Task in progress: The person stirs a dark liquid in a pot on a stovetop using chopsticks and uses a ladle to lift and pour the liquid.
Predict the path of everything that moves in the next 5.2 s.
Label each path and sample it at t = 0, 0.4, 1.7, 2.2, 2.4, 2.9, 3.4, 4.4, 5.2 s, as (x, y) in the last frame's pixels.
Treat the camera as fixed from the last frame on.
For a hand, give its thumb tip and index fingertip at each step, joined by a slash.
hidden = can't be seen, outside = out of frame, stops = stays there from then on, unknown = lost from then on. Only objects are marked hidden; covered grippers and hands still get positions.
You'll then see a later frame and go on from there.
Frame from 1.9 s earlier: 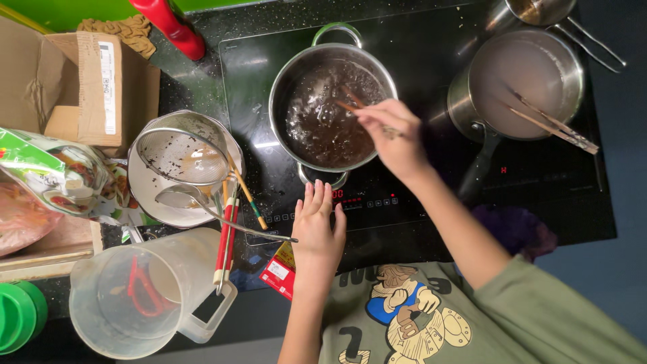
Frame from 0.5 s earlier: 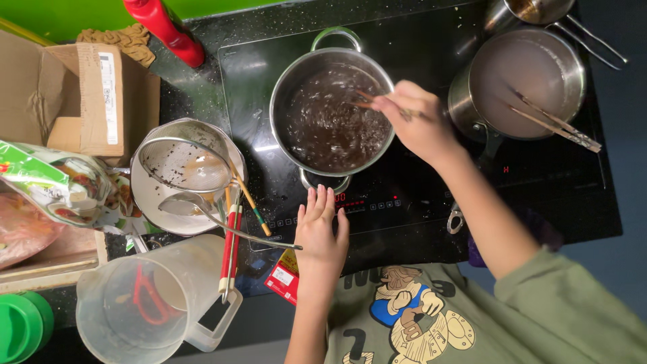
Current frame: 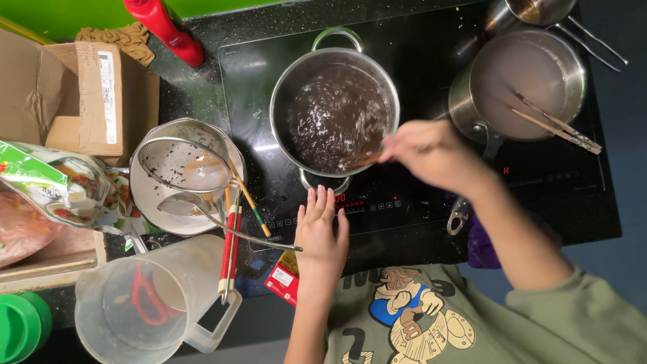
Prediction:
pair of brown wooden chopsticks with patterned ends: (389, 155) (361, 115) (406, 121) (361, 141) (355, 151) (374, 147) (409, 148) (397, 165) (379, 166)
right hand: (390, 148)/(387, 156) (356, 120)/(352, 116) (405, 123)/(401, 120) (365, 150)/(359, 147) (355, 157)/(351, 158) (387, 142)/(375, 151) (440, 125)/(415, 143) (392, 170)/(388, 160) (382, 189)/(389, 164)

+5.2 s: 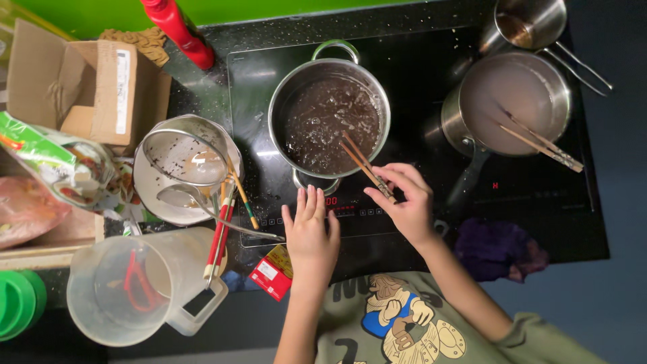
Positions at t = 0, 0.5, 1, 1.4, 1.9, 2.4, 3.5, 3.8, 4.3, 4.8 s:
left hand: (330, 213)/(317, 190) (341, 213)/(314, 186) (343, 218)/(314, 190) stops
right hand: (368, 190)/(376, 167) (374, 210)/(393, 172) (375, 212)/(388, 189) (375, 201)/(382, 185) (370, 201)/(377, 181) (371, 201)/(377, 181) (370, 205)/(378, 180) (369, 204)/(377, 181) (370, 204)/(377, 181) (370, 194)/(370, 181)

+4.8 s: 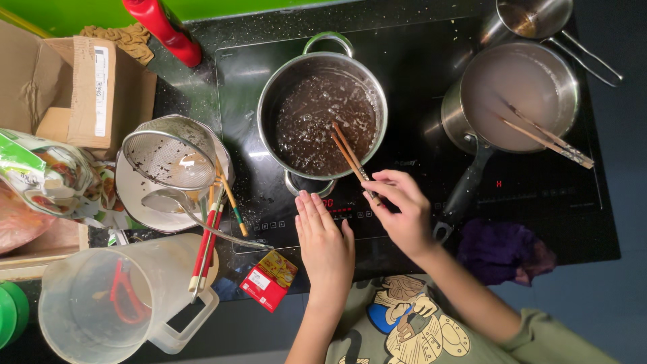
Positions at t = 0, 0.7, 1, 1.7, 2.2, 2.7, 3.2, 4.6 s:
pair of brown wooden chopsticks with patterned ends: (356, 166) (352, 164) (369, 168) (362, 171) (361, 179) (361, 178) (362, 178) (326, 147)
right hand: (368, 195)/(368, 181) (358, 194)/(358, 177) (383, 192)/(388, 179) (363, 186)/(366, 172) (363, 197)/(369, 181) (365, 192)/(371, 176) (358, 189)/(361, 177) (327, 145)/(322, 143)

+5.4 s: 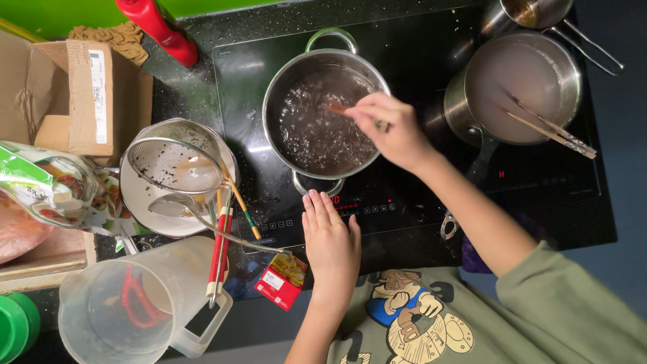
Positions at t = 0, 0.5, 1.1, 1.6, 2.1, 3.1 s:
pair of brown wooden chopsticks with patterned ends: (358, 115) (397, 148) (359, 173) (355, 136) (385, 145) (360, 157)
left hand: (351, 217)/(320, 194) (352, 217)/(321, 194) (351, 217)/(319, 194) (351, 217)/(320, 194) (350, 217)/(319, 194) (367, 241)/(362, 214)
right hand: (356, 116)/(349, 112) (401, 136)/(393, 146) (361, 178)/(350, 176) (358, 150)/(349, 141) (385, 147)/(382, 143) (411, 208)/(424, 175)

